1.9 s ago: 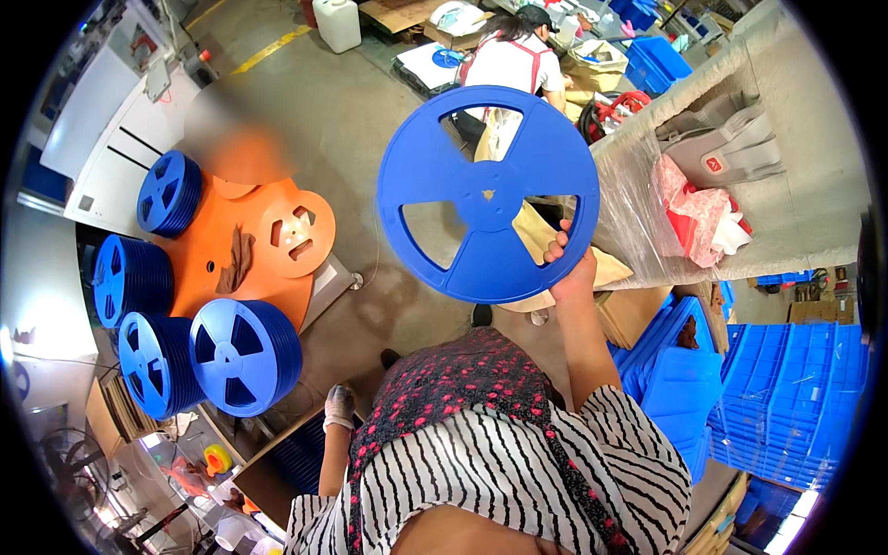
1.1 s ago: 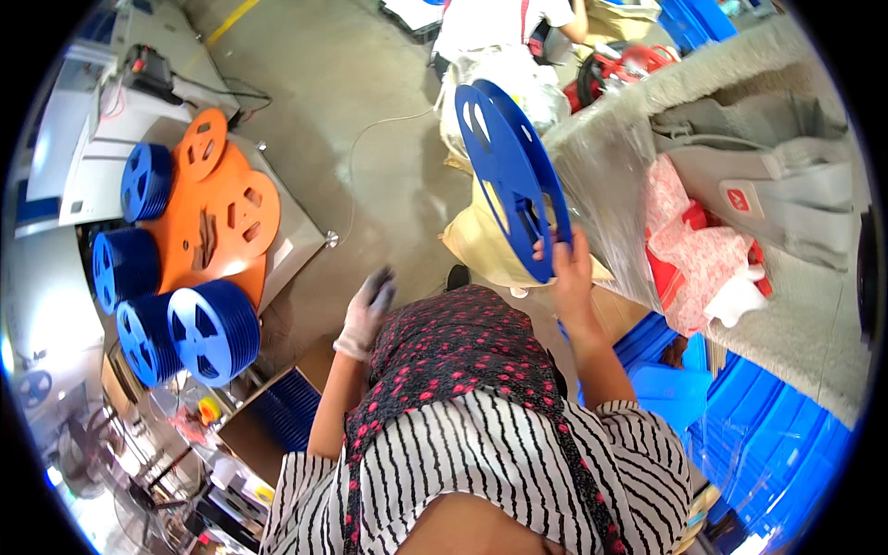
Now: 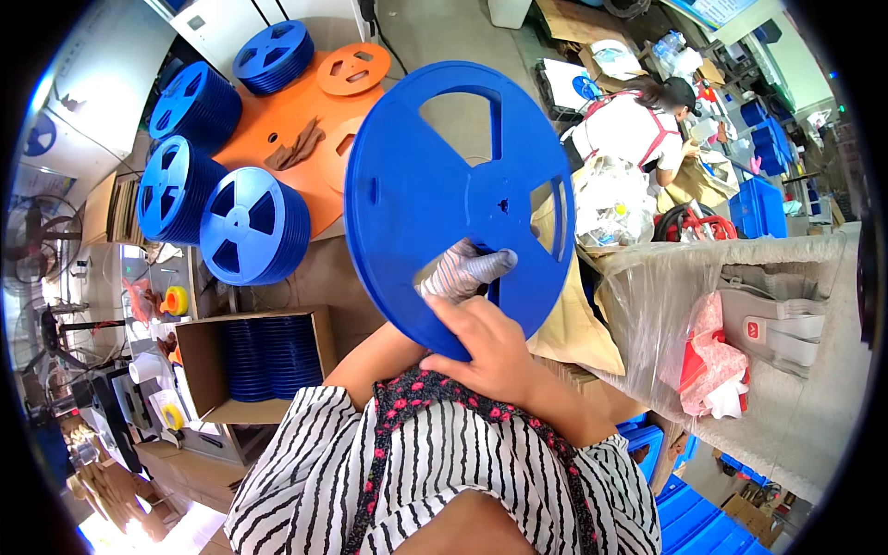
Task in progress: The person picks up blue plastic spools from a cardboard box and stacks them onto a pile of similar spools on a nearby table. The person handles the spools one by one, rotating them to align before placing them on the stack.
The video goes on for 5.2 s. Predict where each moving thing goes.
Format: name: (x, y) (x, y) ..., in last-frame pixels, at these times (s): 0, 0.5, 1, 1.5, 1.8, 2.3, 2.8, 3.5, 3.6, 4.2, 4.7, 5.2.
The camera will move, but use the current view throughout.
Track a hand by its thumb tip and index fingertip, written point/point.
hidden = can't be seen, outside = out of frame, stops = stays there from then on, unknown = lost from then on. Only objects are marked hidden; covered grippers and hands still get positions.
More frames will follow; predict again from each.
blue plastic spool: (479, 208) (464, 231) (456, 230) (474, 216) (476, 220) (471, 227) (466, 236) (438, 231) (441, 231) (468, 243) (458, 235) (428, 242)
left hand: (515, 254)/(519, 232) (411, 256)/(509, 206) (394, 251)/(491, 206) (464, 300)/(483, 226) (471, 301)/(481, 236) (475, 305)/(489, 258) (485, 305)/(495, 256) (407, 252)/(465, 222) (407, 257)/(465, 226) (473, 326)/(489, 254) (465, 308)/(489, 242) (391, 287)/(450, 228)
right hand: (430, 364)/(435, 299) (637, 369)/(671, 321) (549, 399)/(612, 359) (591, 330)/(620, 284) (589, 316)/(611, 271) (573, 302)/(588, 262) (558, 293)/(563, 259) (568, 369)/(637, 308) (549, 356)/(634, 319) (598, 336)/(598, 271) (555, 353)/(632, 308) (528, 413)/(623, 401)

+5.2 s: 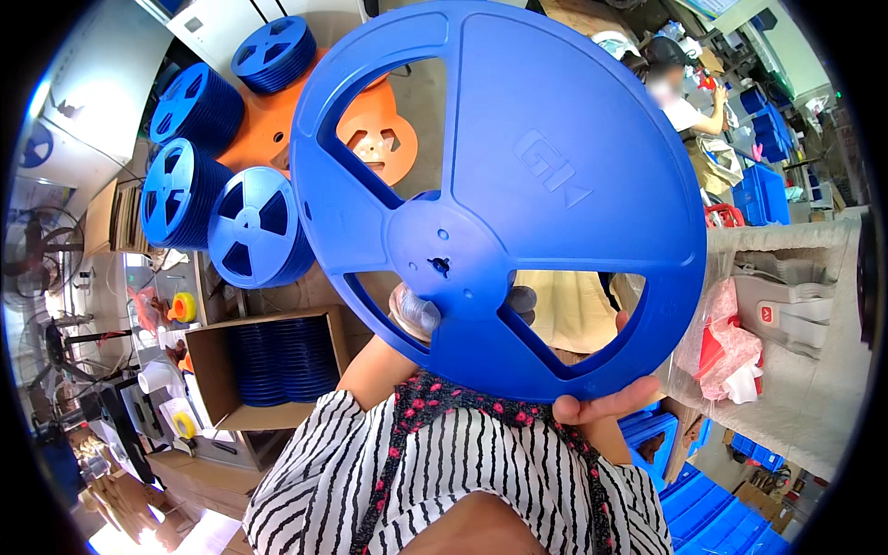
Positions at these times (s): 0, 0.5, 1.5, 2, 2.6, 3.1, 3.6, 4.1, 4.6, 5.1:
blue plastic spool: (469, 233) (594, 240) (598, 312) hidden hidden hidden hidden hidden hidden hidden
blue plastic spool: (269, 46) (269, 46) (269, 46) (269, 46) (269, 46) (243, 62) (242, 102) (243, 112) (247, 132) (235, 148)
left hand: (434, 282)/(487, 219) (475, 301)/(485, 286) (378, 403)/(376, 395) (312, 319)/(309, 312) (365, 403)/(365, 396) (334, 371)/(337, 374) (298, 344)/(300, 342) stops
right hand: (570, 403)/(662, 384) (661, 308)/(657, 289) (594, 300)/(607, 283) (480, 251)/(485, 249) (292, 98)/(285, 77) (278, 47)/(279, 50) (300, 63)/(292, 69) (298, 66)/(290, 74) (295, 76)/(286, 85) (276, 89)/(267, 100)

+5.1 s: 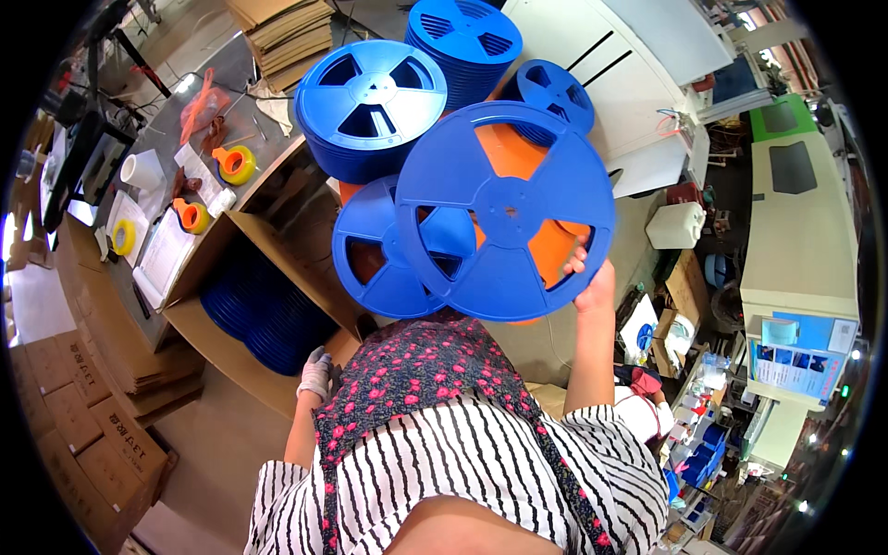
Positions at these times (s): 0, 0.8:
blue plastic spool: (509, 211) (462, 220)
left hand: (328, 355)/(326, 346) (325, 388)/(323, 379)
right hand: (595, 242)/(582, 238) (559, 251)/(542, 246)

